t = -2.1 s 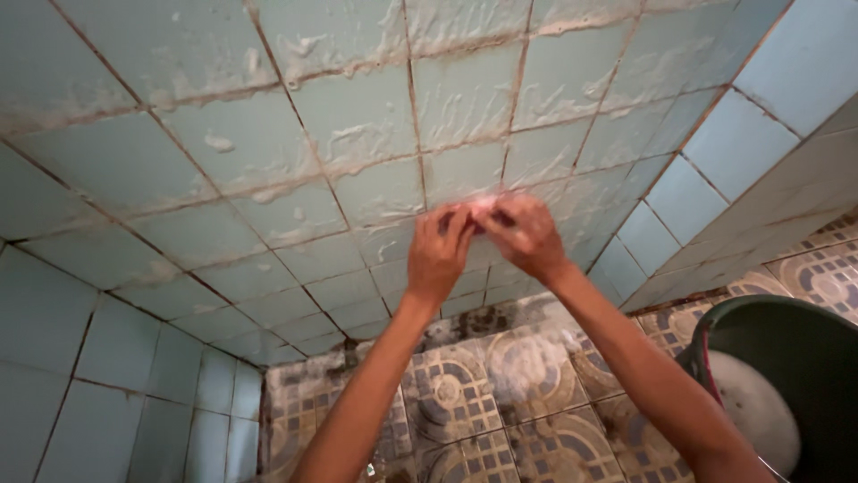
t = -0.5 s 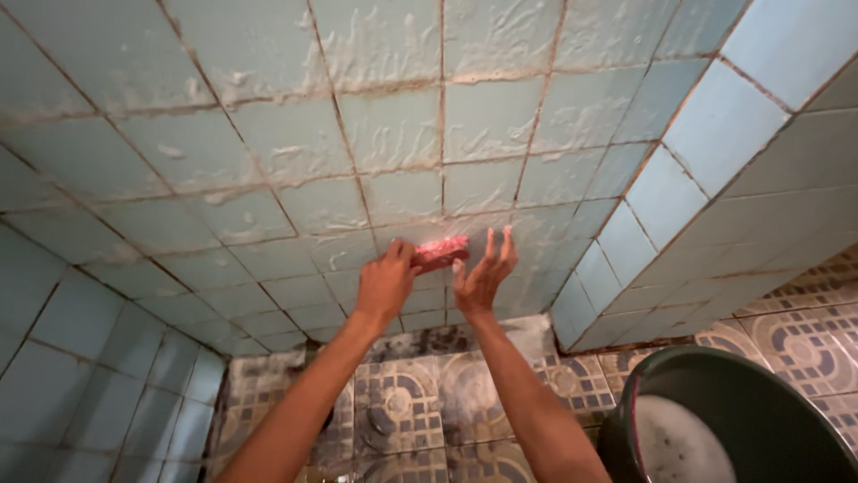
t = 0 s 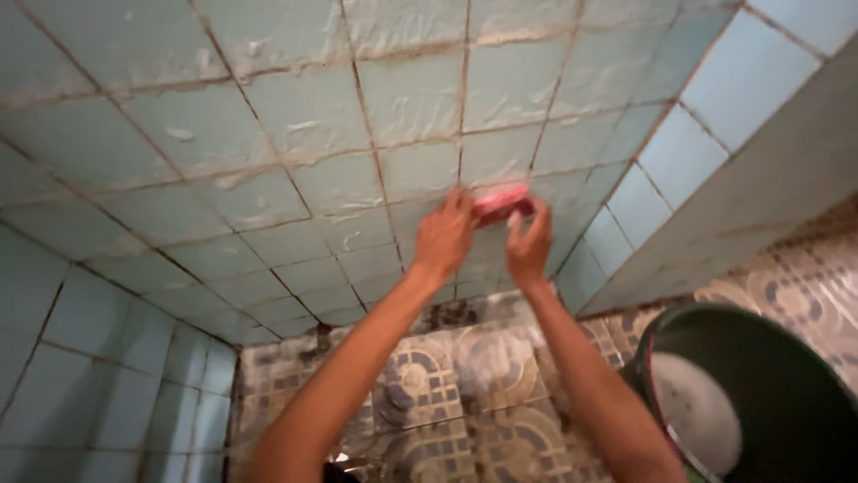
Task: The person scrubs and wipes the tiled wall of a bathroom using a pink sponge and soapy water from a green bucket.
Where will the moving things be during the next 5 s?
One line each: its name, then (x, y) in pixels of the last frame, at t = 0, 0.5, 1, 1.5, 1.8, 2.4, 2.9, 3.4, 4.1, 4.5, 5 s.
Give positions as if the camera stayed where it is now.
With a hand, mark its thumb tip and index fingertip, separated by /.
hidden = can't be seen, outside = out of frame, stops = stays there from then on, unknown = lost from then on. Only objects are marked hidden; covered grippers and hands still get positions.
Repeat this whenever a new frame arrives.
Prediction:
pink scrubbing sponge: (500, 204) (532, 185) (512, 243) (509, 248) (488, 192) (446, 262) (451, 239) (436, 248) (458, 273) (500, 202) (513, 257)
left hand: (478, 218)/(468, 202) (509, 198)/(501, 184) (490, 252)/(490, 247) (489, 259)/(486, 248) (468, 210)/(459, 195) (429, 270)/(424, 257) (429, 253)/(427, 244) (414, 257)/(412, 247) (438, 275)/(439, 267) (477, 214)/(472, 204) (490, 261)/(494, 253)
right hand: (516, 212)/(530, 196) (564, 177)/(567, 186) (527, 240)/(513, 246) (526, 243)/(523, 251) (512, 185)/(521, 193) (464, 253)/(467, 269) (468, 235)/(475, 241) (454, 239)/(465, 249) (475, 264)/(479, 276) (522, 198)/(526, 206) (531, 251)/(521, 256)

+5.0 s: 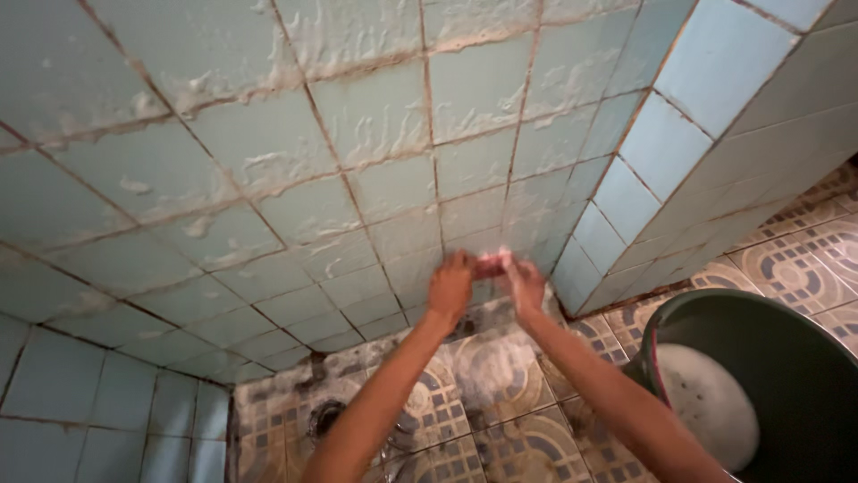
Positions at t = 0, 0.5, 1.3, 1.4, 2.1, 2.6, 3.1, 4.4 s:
pink scrubbing sponge: (489, 266) (544, 178) (546, 222) (566, 183) (559, 202) (566, 204) (608, 252) (733, 379)
left hand: (467, 273)/(470, 265) (522, 193)/(517, 180) (532, 230)/(534, 221) (548, 199)/(545, 186) (537, 219)/(531, 202) (521, 247)/(518, 234) (602, 277)/(605, 251) (727, 377)/(718, 360)
right hand: (507, 258)/(498, 264) (574, 175)/(576, 180) (558, 211)/(559, 212) (582, 180)/(587, 181) (536, 210)/(593, 176) (554, 201)/(606, 182) (629, 240)/(614, 233) (726, 369)/(739, 361)

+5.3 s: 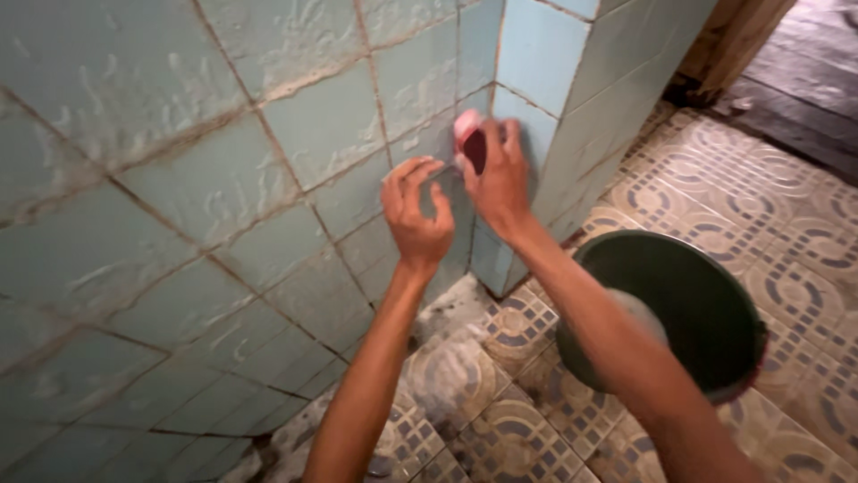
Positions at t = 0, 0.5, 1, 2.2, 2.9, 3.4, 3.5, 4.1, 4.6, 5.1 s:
pink scrubbing sponge: (471, 142) (479, 194) (477, 210) (481, 216) (488, 181) (483, 217) (483, 188) (471, 223) (453, 191) (421, 251)
left hand: (434, 188)/(434, 164) (444, 216)/(449, 199) (475, 251)/(463, 243) (475, 244)/(472, 247) (478, 213)/(476, 204) (476, 239)/(474, 243) (477, 215)/(472, 211) (465, 244)/(463, 241) (443, 222)/(437, 214) (417, 269)/(414, 268)
right hand: (462, 162)/(480, 129) (473, 205)/(485, 184) (470, 218)/(483, 197) (475, 224)/(487, 206) (482, 189)/(493, 176) (477, 223)/(486, 211) (476, 195)/(488, 188) (466, 233)/(477, 219) (452, 193)/(475, 171) (415, 261)/(434, 242)

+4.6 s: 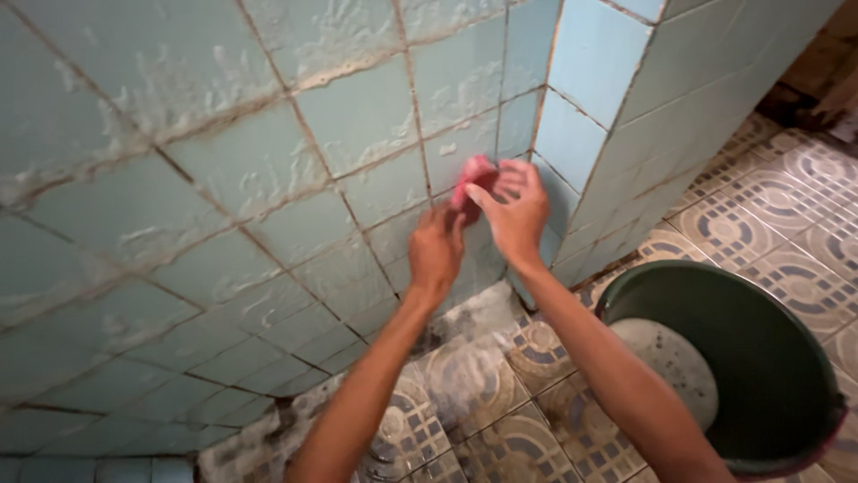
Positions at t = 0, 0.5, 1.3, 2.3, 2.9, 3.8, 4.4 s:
pink scrubbing sponge: (473, 185) (435, 244) (439, 203) (466, 240) (464, 238) (406, 276) (388, 242)
left hand: (459, 216)/(454, 207) (429, 261)/(426, 260) (432, 206)/(423, 181) (459, 239)/(451, 233) (448, 260)/(436, 255) (394, 294)/(381, 299) (365, 263)/(359, 262)
right hand: (471, 187)/(500, 166) (425, 253)/(448, 236) (427, 226)/(450, 194) (460, 257)/(476, 234) (476, 250)/(462, 236) (423, 289)/(402, 279) (403, 258)/(388, 242)

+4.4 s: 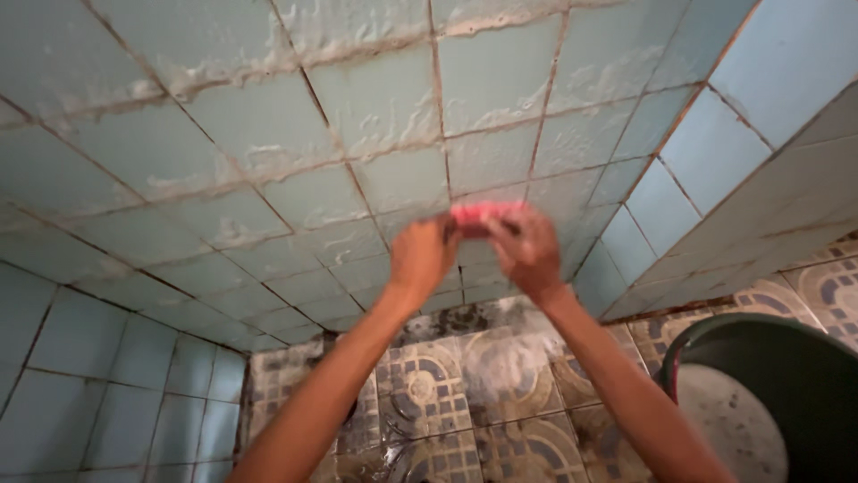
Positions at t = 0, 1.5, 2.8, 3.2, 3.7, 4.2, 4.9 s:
pink scrubbing sponge: (485, 219) (390, 197) (334, 305) (315, 228) (365, 306) (265, 235) (181, 253)
left hand: (458, 233)/(451, 230) (373, 212)/(363, 201) (325, 323)/(315, 310) (302, 243)/(281, 218) (361, 313)/(357, 308) (245, 250)/(231, 236) (160, 273)/(138, 257)
right hand: (496, 238)/(488, 218) (418, 222)/(403, 199) (358, 310)/(335, 300) (336, 247)/(314, 224) (378, 313)/(355, 305) (297, 257)/(273, 236) (220, 278)/(190, 254)

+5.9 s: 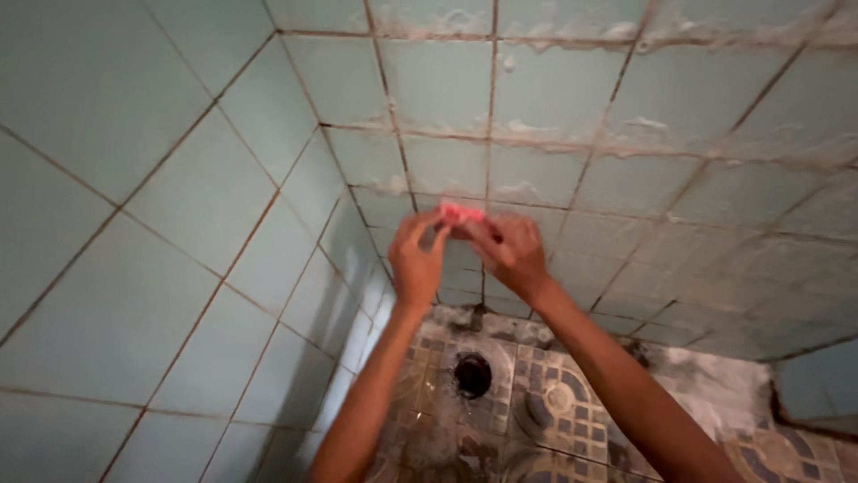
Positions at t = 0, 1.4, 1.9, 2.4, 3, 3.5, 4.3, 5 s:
pink scrubbing sponge: (463, 220) (347, 211) (369, 262) (373, 279) (403, 226) (409, 245) (485, 253) (543, 282)
left hand: (446, 229)/(438, 215) (365, 273)/(341, 241) (358, 307)/(343, 279) (348, 313)/(338, 290) (388, 267)/(361, 234) (405, 278)/(378, 245) (479, 278)/(471, 247) (536, 289)/(532, 278)
right hand: (475, 241)/(465, 224) (368, 232)/(351, 208) (390, 277)/(368, 260) (387, 285)/(366, 273) (425, 248)/(410, 227) (437, 261)/(416, 239) (510, 269)/(497, 249) (568, 301)/(553, 280)

